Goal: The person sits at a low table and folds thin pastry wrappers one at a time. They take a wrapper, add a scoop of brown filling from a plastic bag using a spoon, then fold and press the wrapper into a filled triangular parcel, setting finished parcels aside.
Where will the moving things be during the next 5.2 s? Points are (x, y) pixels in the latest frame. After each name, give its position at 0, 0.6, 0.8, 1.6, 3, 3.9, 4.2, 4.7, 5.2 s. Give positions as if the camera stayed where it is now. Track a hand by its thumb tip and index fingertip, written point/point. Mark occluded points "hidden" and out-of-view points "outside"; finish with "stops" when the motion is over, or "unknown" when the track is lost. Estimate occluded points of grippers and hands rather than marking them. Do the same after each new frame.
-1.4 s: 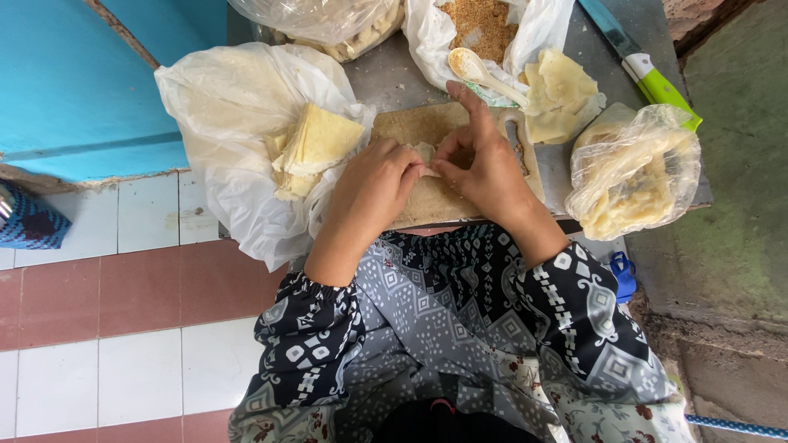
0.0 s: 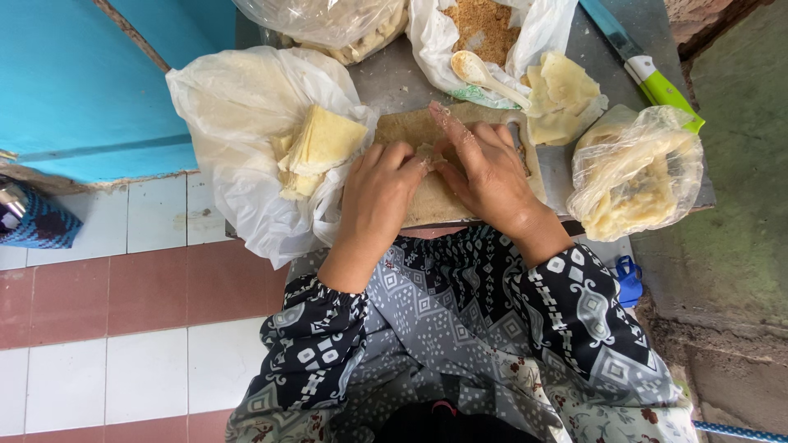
thin pale pastry wrapper: hidden hidden hidden hidden hidden (521, 112) (453, 157) (424, 147) (431, 178)
left hand: (420, 174)/(424, 162) (420, 169)/(416, 158) (413, 174)/(412, 161) (414, 169)/(397, 108) (173, 150)/(122, 127) (458, 145)/(475, 137) (430, 145)/(445, 129) (412, 151)/(410, 131) (405, 181)/(406, 165)
right hand: (443, 169)/(439, 106) (438, 167)/(433, 105) (446, 170)/(426, 119) (444, 150)/(436, 74) unknown

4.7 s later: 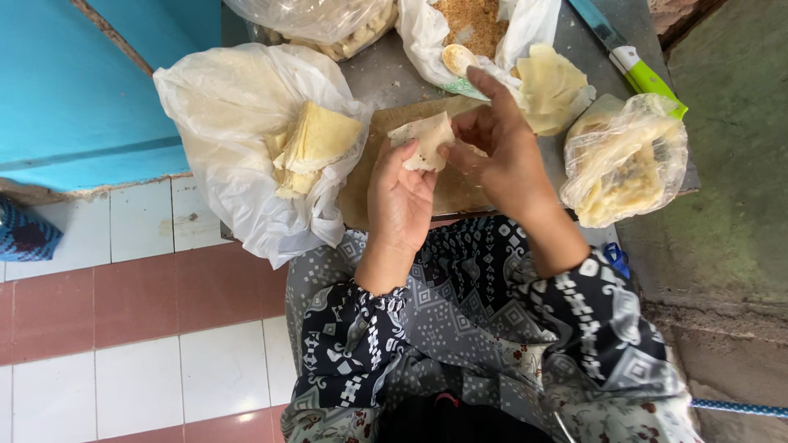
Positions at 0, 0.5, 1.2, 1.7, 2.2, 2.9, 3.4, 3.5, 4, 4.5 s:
thin pale pastry wrapper: (422, 139) (429, 170) (432, 168) (417, 165) (423, 169) (422, 171) (432, 176) stops
small pastry wrapper scrap: hidden hidden (487, 138) (418, 182) (427, 182) hidden hidden hidden hidden hidden
left hand: (410, 144)/(407, 124) (404, 174)/(404, 158) (406, 167)/(402, 161) (394, 169)/(384, 159) (405, 190)/(409, 176) (405, 179)/(403, 167) (413, 169)/(412, 157) (417, 170)/(417, 157) (417, 181)/(422, 161) (424, 221)/(424, 193)
right hand: (454, 144)/(476, 69) (529, 109)/(528, 92) (489, 139)/(486, 118) (440, 183)/(428, 143) (453, 178)/(453, 143) (427, 199)/(425, 143) (443, 186)/(453, 130) (441, 188)/(456, 127) (459, 174)/(468, 133) (453, 204)/(445, 178)

